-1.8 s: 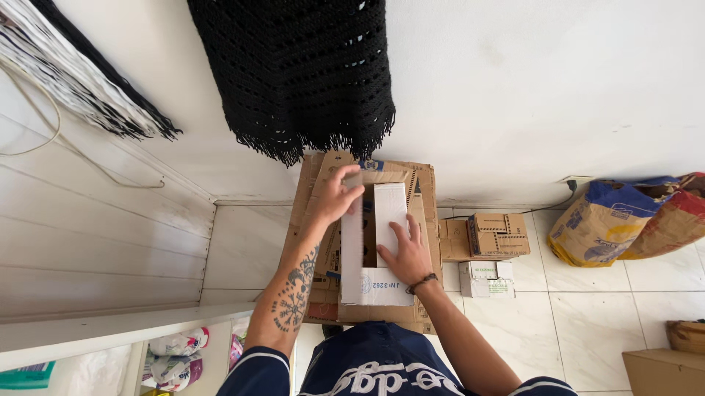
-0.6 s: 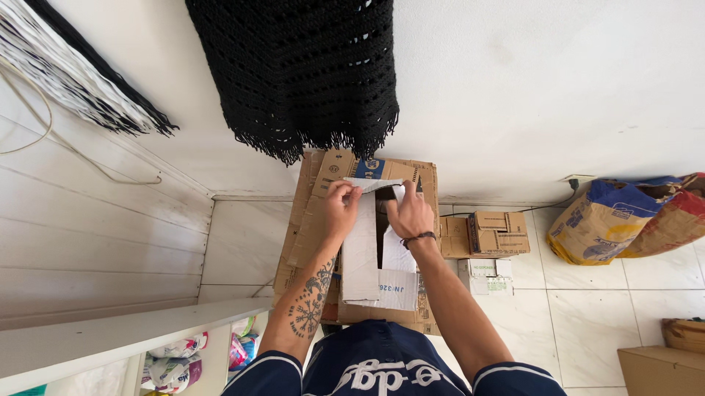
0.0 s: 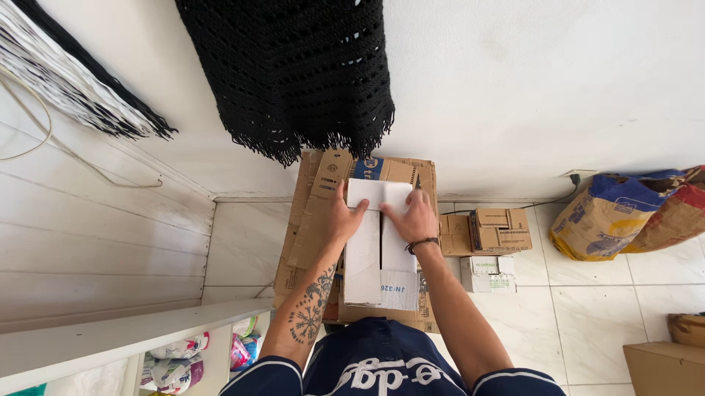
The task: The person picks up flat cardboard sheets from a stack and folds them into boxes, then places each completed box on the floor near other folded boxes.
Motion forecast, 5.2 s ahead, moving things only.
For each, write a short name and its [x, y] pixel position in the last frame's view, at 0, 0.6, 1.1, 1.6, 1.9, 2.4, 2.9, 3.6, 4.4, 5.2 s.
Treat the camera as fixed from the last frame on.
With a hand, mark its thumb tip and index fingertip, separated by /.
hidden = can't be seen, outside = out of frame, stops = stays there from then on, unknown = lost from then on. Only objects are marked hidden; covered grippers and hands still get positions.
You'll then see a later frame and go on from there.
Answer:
white cardboard box with blue print: [381, 243] [380, 246] [397, 226] [375, 236] [375, 234] [374, 234] [379, 237] stops
left hand: [366, 200]/[341, 180] [348, 217]/[348, 215] [331, 232]/[345, 225] [340, 247]/[338, 236] [352, 252]/[336, 232] [346, 247]/[346, 236] [367, 264]/[354, 229] [374, 279]/[360, 233] [373, 284]/[368, 238] [394, 254]/[384, 236]
right hand: [383, 206]/[407, 204] [411, 223]/[409, 229] [448, 235]/[433, 227] [414, 262]/[408, 247] [395, 329]/[391, 275] [381, 302]/[388, 298] [392, 273]/[403, 242] [374, 219]/[401, 178] [389, 195]/[401, 172] [385, 201]/[401, 183]

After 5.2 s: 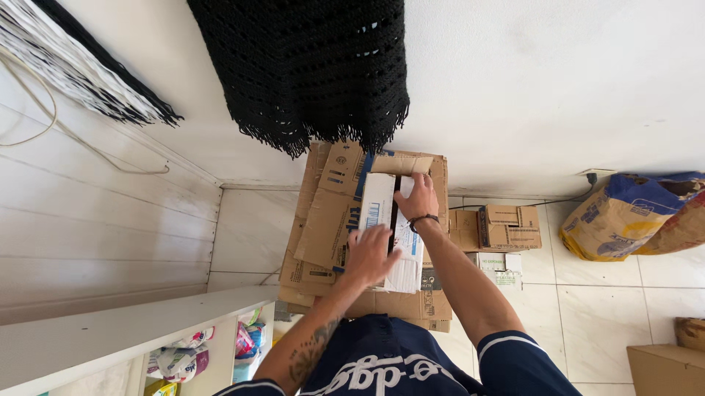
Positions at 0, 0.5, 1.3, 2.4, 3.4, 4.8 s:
white cardboard box with blue print: [391, 231] [391, 232] [390, 232] [391, 232] [383, 245] outside
left hand: [402, 250]/[393, 230] [376, 212]/[404, 166] [376, 218]/[400, 195] [387, 215]/[395, 212] [358, 231]/[356, 204] outside/[509, 369]
right hand: [395, 194]/[412, 176] [400, 191]/[415, 177] [408, 191]/[406, 170] [393, 199]/[406, 176] [415, 239]/[418, 217] outside

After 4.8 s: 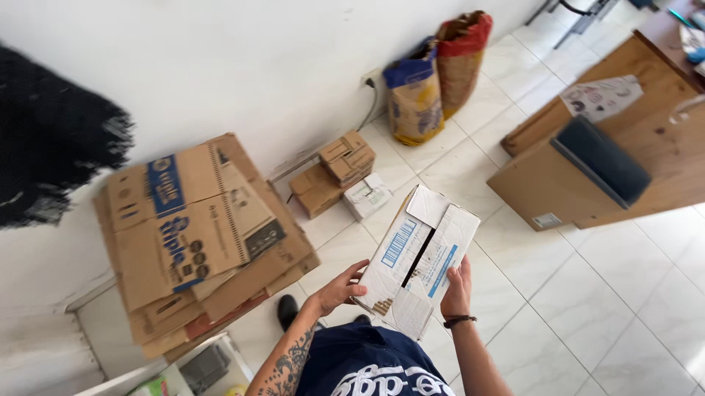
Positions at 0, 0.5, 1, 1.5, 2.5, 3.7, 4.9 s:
white cardboard box with blue print: [418, 260] [450, 227] [465, 158] [447, 125] [384, 165] [380, 159] [380, 159]
left hand: [370, 290]/[368, 261] [400, 236]/[407, 219] [422, 171]/[422, 155] [449, 159]/[428, 152] [400, 189]/[393, 189] [416, 167]/[409, 170] [424, 257]/[424, 256]
right hand: [450, 264]/[461, 244] [499, 231]/[506, 217] [508, 154]/[507, 150] [471, 128]/[459, 125] [398, 165]/[393, 164] [414, 161]/[405, 155] [443, 214]/[436, 218]

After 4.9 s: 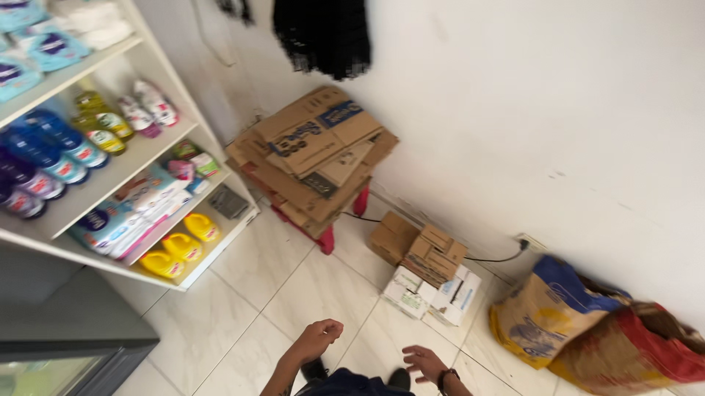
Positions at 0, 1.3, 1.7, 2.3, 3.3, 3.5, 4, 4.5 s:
left hand: [339, 328]/[343, 332] [215, 269]/[218, 276] [227, 249]/[214, 257] [165, 258]/[178, 252] [219, 253]/[210, 247] [218, 259]/[208, 252] [240, 258]/[225, 259] [229, 252]/[212, 256]
right hand: [404, 358]/[399, 353] [304, 268]/[302, 275] unknown

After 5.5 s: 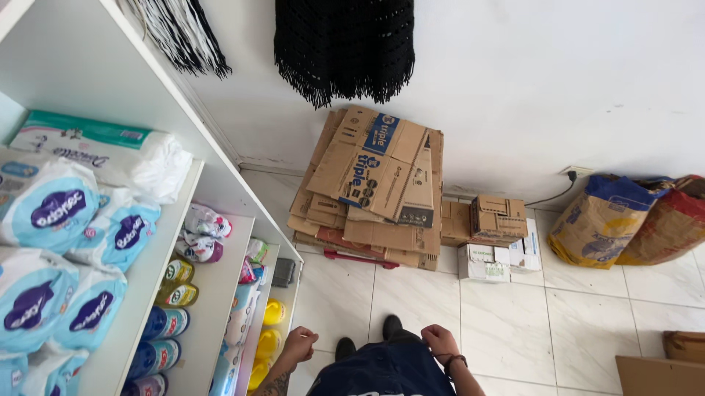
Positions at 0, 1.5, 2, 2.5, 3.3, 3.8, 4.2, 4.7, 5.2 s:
brown cardboard box with blue 'triple' logo: [370, 163] [372, 161] [378, 155] [380, 136] [391, 139] [396, 144] [394, 148] [392, 156] [397, 159]
left hand: [316, 333]/[315, 335] [321, 189]/[315, 184] [326, 170]/[325, 168] [349, 149]/[354, 148] [363, 174]/[367, 174] [362, 153]/[345, 131] [378, 163]/[346, 145] [342, 165]/[336, 160] [362, 153]/[350, 139]
right hand: [423, 334]/[421, 337] [401, 246]/[398, 246] [412, 224]/[409, 226] [420, 178]/[449, 148] [416, 205]/[425, 179] [422, 195]/[422, 194] [418, 197]/[423, 201] [422, 178]/[437, 177] [413, 176]/[426, 166]

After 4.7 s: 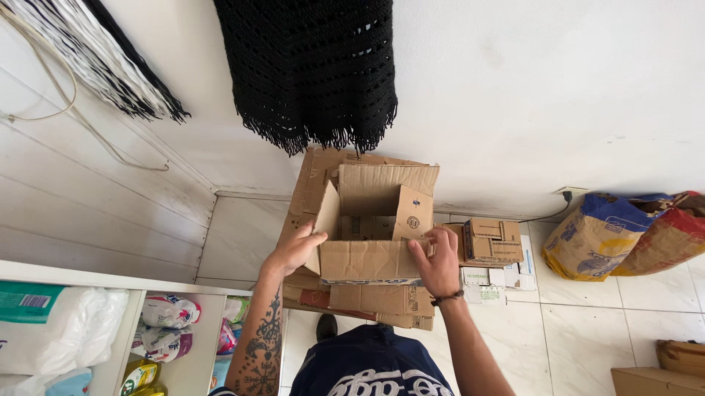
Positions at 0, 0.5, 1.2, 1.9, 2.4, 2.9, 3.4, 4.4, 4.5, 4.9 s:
brown cardboard box with blue 'triple' logo: [374, 228] [380, 230] [382, 227] [384, 232] [384, 232] [385, 240] [388, 243] [378, 228] [380, 235] [380, 236]
left hand: [319, 234]/[313, 220] [340, 229]/[326, 204] [361, 223]/[378, 199] [359, 205]/[381, 190] [363, 219]/[374, 209] [353, 217]/[340, 211] [350, 233]/[335, 200] [332, 241]/[334, 229] [334, 245]/[335, 237] [348, 241]/[331, 222]
right hand: [410, 242]/[426, 238] [400, 234]/[414, 219] [393, 216]/[413, 199] [415, 205]/[423, 201] [420, 201]/[427, 194] [406, 234]/[420, 234] [427, 233]/[440, 220] [412, 279]/[423, 249] [412, 288]/[419, 265] [414, 297]/[420, 253]

